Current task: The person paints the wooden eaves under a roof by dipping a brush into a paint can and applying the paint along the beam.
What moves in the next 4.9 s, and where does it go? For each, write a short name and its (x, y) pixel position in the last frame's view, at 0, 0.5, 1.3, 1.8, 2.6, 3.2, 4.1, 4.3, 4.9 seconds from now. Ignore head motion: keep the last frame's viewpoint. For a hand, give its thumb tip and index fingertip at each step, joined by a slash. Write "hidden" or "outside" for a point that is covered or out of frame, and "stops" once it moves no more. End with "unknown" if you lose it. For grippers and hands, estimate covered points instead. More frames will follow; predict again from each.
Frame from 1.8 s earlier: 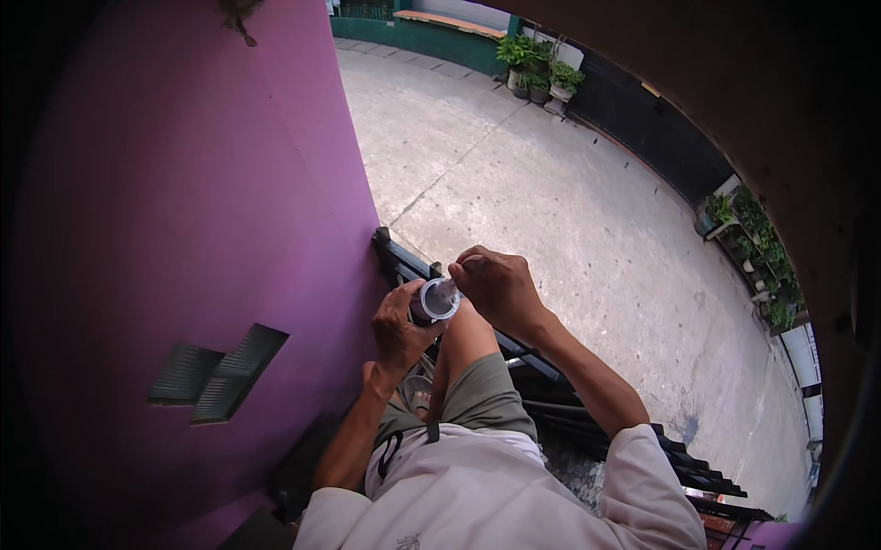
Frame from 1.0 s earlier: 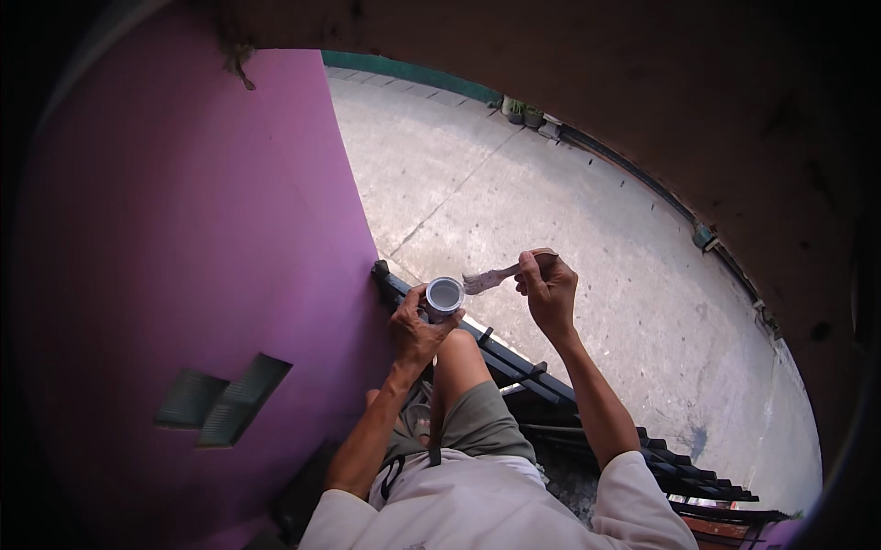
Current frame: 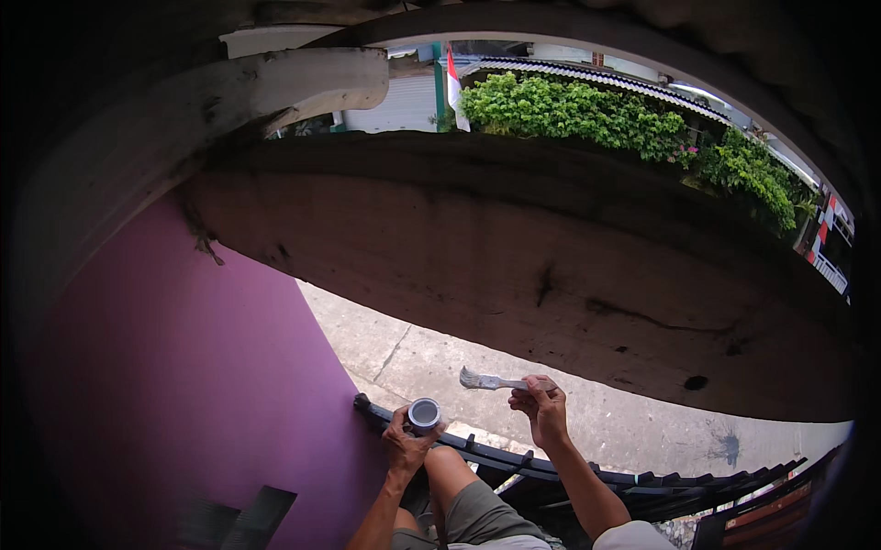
small paint can: (423, 417) (377, 429) hidden hidden hidden hidden hidden hidden (360, 461)
paintbrush: (501, 384) (531, 369) (452, 67) (405, 33) (508, 33) (561, 29) (650, 119) (571, 191) (501, 426)
left hand: (443, 425)/(416, 409) (400, 438)/(372, 422) (384, 466)/(358, 455) (385, 475)/(360, 466) (392, 471)/(366, 461) (403, 471)/(377, 460) (402, 473)/(377, 460) (398, 469)/(374, 455) (383, 468)/(361, 452)
right hand: (531, 381)/(524, 381) (559, 376)/(551, 372) (468, 85)/(472, 78) (410, 38)/(417, 31) (517, 44)/(524, 44) (573, 43)/(575, 45) (659, 151)/(663, 143) (621, 248)/(618, 241) (555, 466)/(547, 443)

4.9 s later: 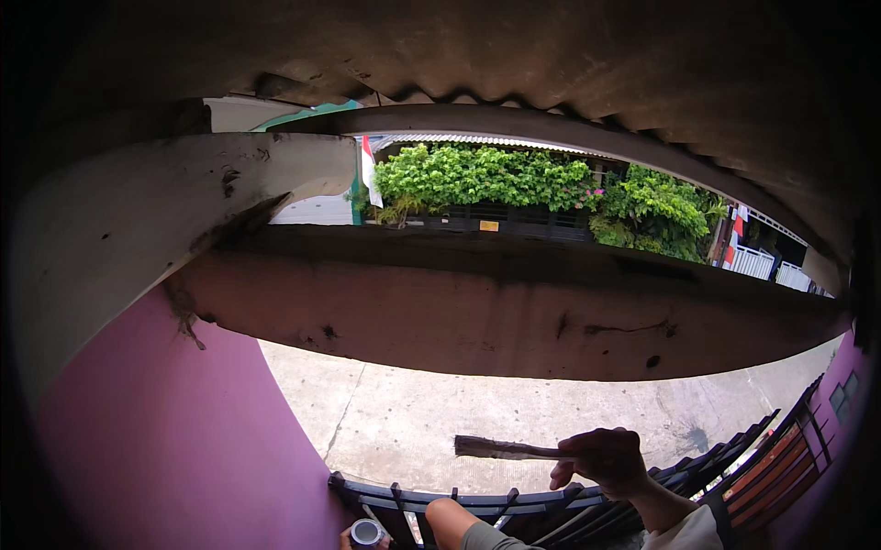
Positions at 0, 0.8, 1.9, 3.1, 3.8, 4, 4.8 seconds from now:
small paint can: (365, 535) (366, 549) (389, 544) (393, 546) (402, 544) (401, 543) outside
paintbrush: (519, 451) (411, 123) (434, 107) (404, 122) (639, 147) (584, 132) (348, 128)
left hand: (390, 536)/(362, 526) (389, 548)/(362, 541) (410, 547)/(382, 537) (416, 549)/(387, 540) (424, 549)/(395, 539) (419, 545)/(391, 537) outside/(379, 545)
right hand: (572, 464)/(559, 451) (420, 130)/(408, 114) (440, 112)/(435, 100) (421, 114)/(427, 107) (641, 149)/(642, 143) (579, 144)/(583, 134) (349, 128)/(357, 120)

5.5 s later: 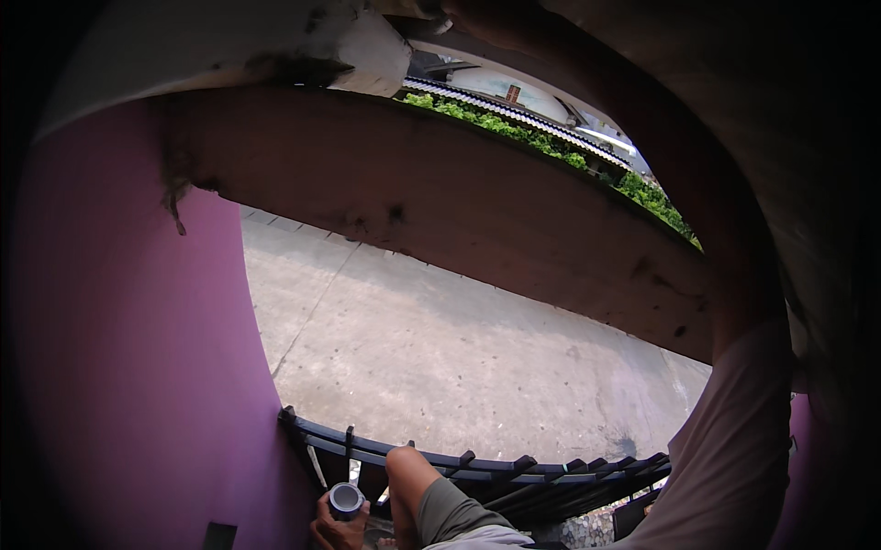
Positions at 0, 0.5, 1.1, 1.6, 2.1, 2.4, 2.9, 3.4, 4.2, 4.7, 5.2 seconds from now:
small paint can: (344, 500) (356, 497) (354, 500) (389, 494) (408, 493) (419, 494) (422, 495) (408, 496) (392, 511) (395, 498) (429, 486)
paintbrush: (443, 22) (548, 47) (553, 67) (712, 171) (670, 153) (721, 195) (654, 129) (698, 163) hidden hidden hidden
left hand: (372, 506)/(338, 495) (380, 502)/(350, 490) (382, 506)/(350, 493) (416, 502)/(384, 487) (432, 501)/(399, 486) (445, 497)/(411, 482) (453, 501)/(416, 486) (428, 505)/(396, 491) (414, 517)/(388, 503) (415, 506)/(388, 488) (446, 496)/(426, 477)
right hand: (467, 19)/(473, 16) (538, 39)/(545, 38) (577, 82)/(577, 77) (712, 175)/(709, 164) (679, 161)/(675, 145) (727, 201)/(726, 189) (668, 131)/(667, 125) (704, 169)/(707, 161) (749, 239)/(745, 240) (737, 250)/(734, 250) unknown

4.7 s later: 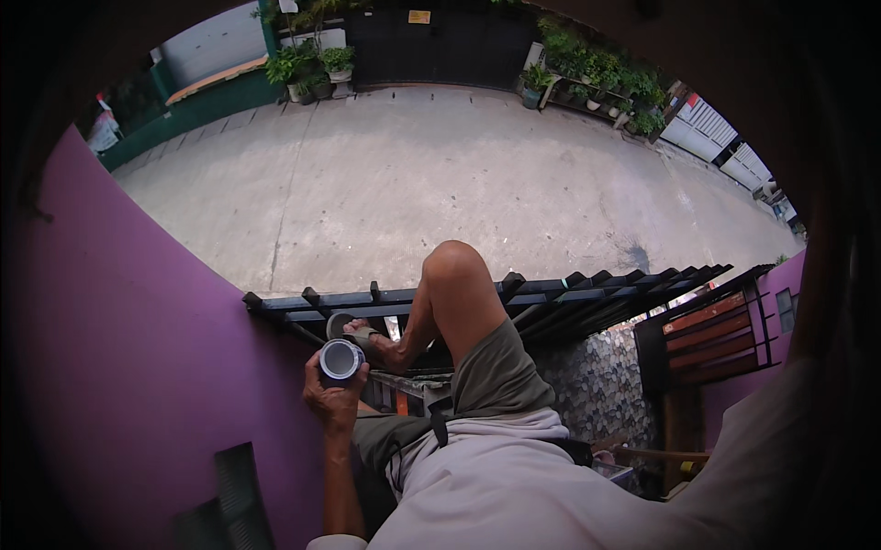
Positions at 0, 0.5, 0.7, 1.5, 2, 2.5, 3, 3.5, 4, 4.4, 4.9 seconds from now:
small paint can: (340, 363) (377, 338) (397, 335) (442, 329) (468, 295) (497, 282) (510, 272) (564, 252) (573, 274) stops
paintbrush: hidden hidden (717, 2) outside outside outside hidden (754, 271) (648, 279) (631, 277) (625, 273)
left hand: (365, 367)/(330, 352) (400, 346)/(371, 327) (418, 347)/(387, 328) (461, 339)/(432, 313) (488, 312)/(463, 287) (516, 301)/(494, 271) (532, 292)/(511, 261) (575, 274)/(562, 239) (578, 291)/(572, 257) (572, 300)/(570, 264) (573, 297)/(566, 263)

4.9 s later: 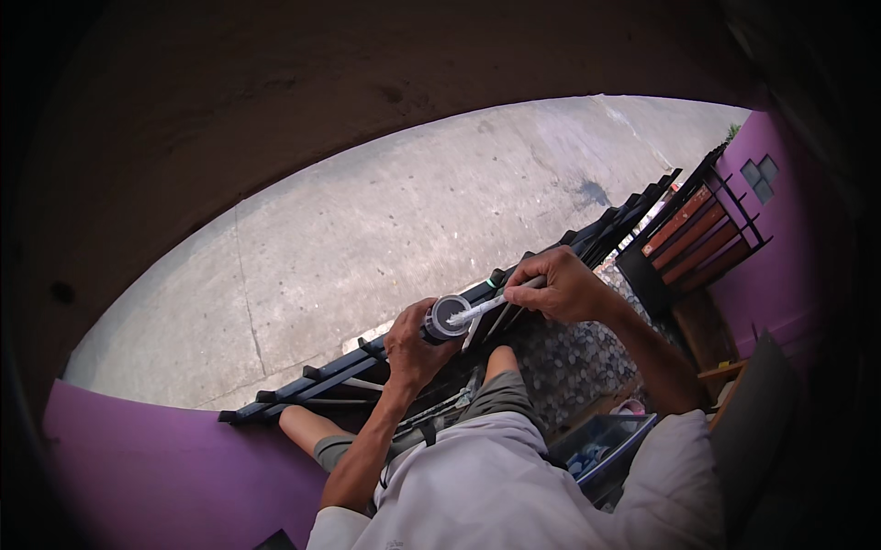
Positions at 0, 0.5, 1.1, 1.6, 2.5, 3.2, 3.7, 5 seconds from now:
small paint can: (447, 318) (453, 312) (476, 287) (481, 280) (454, 293) (436, 290) (419, 315) (394, 333)
paintbrush: (493, 302) (523, 292) (545, 280) (571, 271) (746, 274) outside hidden hidden
left hand: (462, 334)/(439, 305) (470, 326)/(445, 300) (493, 303)/(468, 278) (500, 296)/(475, 270) (475, 304)/(448, 282) (462, 299)/(431, 283) (440, 320)/(412, 311) (414, 336)/(382, 330)
right hand: (508, 294)/(513, 293) (551, 276)/(553, 295) (567, 280)/(564, 277) (592, 281)/(590, 273) (760, 277)/(755, 278) unknown

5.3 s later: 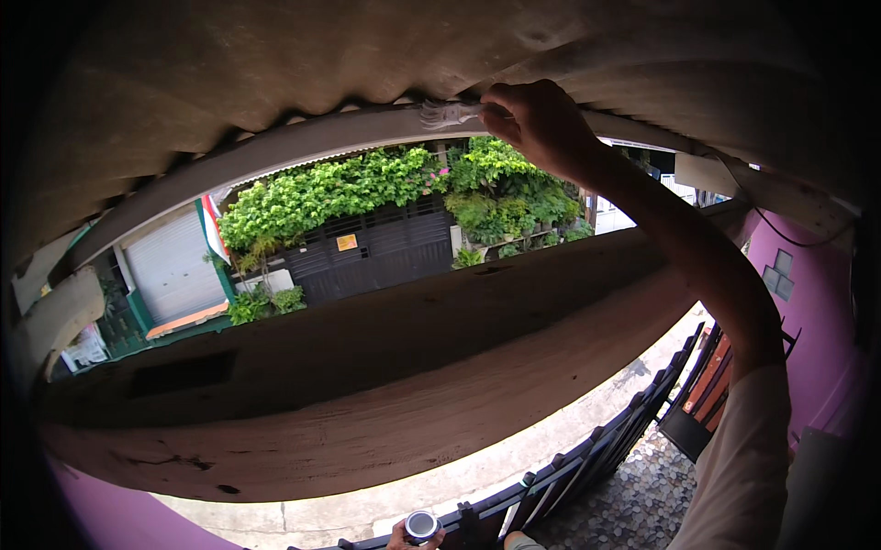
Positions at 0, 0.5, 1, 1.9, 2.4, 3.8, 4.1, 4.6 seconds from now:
small paint can: (420, 528) (417, 533) (410, 547) outside outside outside outside outside
paintbrush: (468, 111) (446, 109) (455, 105) (314, 126) (419, 113) (196, 172) (364, 121) (200, 165)
left hand: (438, 531)/(418, 523) (432, 538)/(407, 529) outside/(410, 544) outside/(388, 546) outside/(390, 548) outside outside outside
right hand: (481, 119)/(490, 110) (457, 122)/(478, 116) (453, 113)/(483, 116) (327, 129)/(359, 129) (421, 108)/(449, 108) (192, 170)/(225, 153) (358, 111)/(385, 101) (190, 164)/(213, 149)

